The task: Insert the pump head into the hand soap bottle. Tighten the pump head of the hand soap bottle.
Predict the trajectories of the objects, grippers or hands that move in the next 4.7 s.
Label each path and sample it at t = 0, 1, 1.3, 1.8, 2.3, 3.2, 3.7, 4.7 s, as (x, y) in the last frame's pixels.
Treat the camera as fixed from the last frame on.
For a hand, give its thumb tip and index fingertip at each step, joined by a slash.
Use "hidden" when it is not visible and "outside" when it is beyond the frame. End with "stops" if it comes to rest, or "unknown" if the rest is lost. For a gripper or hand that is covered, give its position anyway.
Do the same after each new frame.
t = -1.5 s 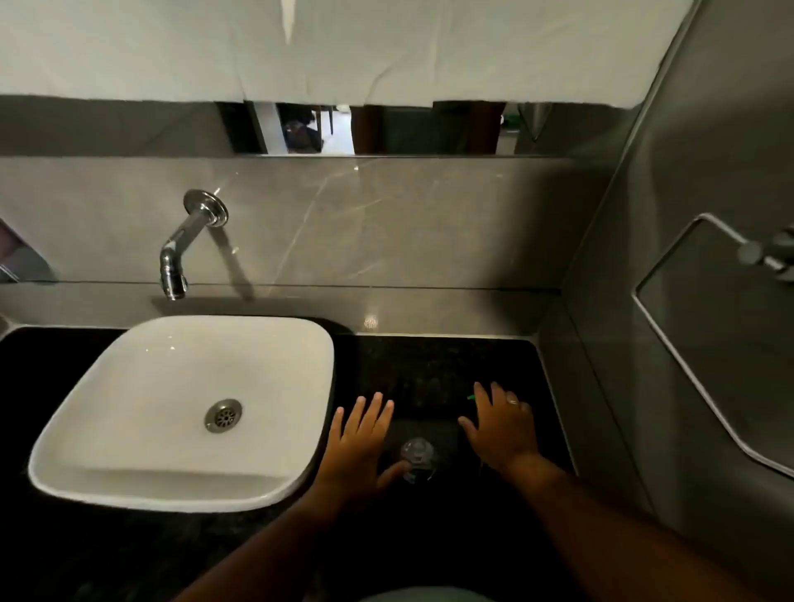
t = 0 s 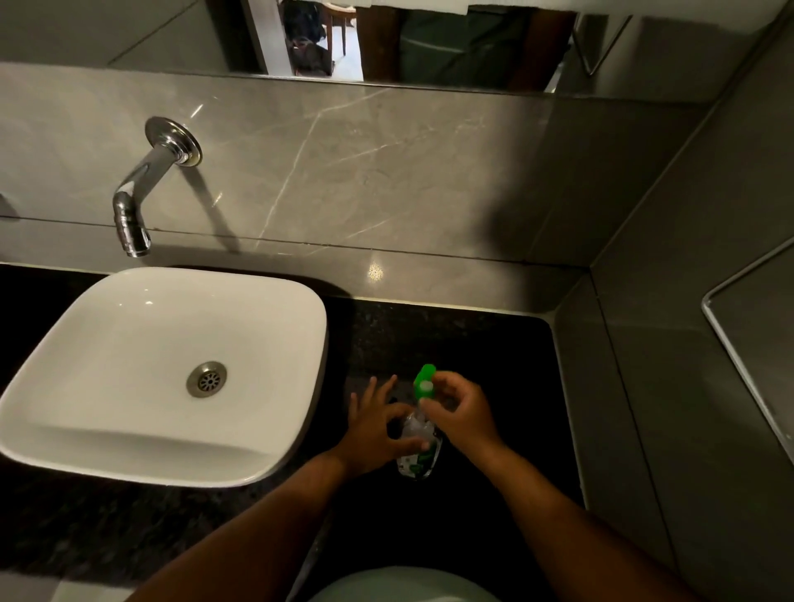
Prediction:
clear hand soap bottle: (419, 447) (422, 450) (420, 446) (423, 450) (422, 449) (424, 447) (425, 446) (408, 433)
green pump head: (424, 382) (429, 401) (419, 396) (434, 402) (433, 402) (429, 399) (429, 388) (417, 407)
right hand: (418, 399)/(423, 377) (411, 419)/(442, 376) (417, 412)/(440, 370) (404, 422)/(433, 374) (407, 420)/(437, 375) (419, 418)/(416, 403) (416, 402)/(419, 391) (420, 422)/(442, 377)

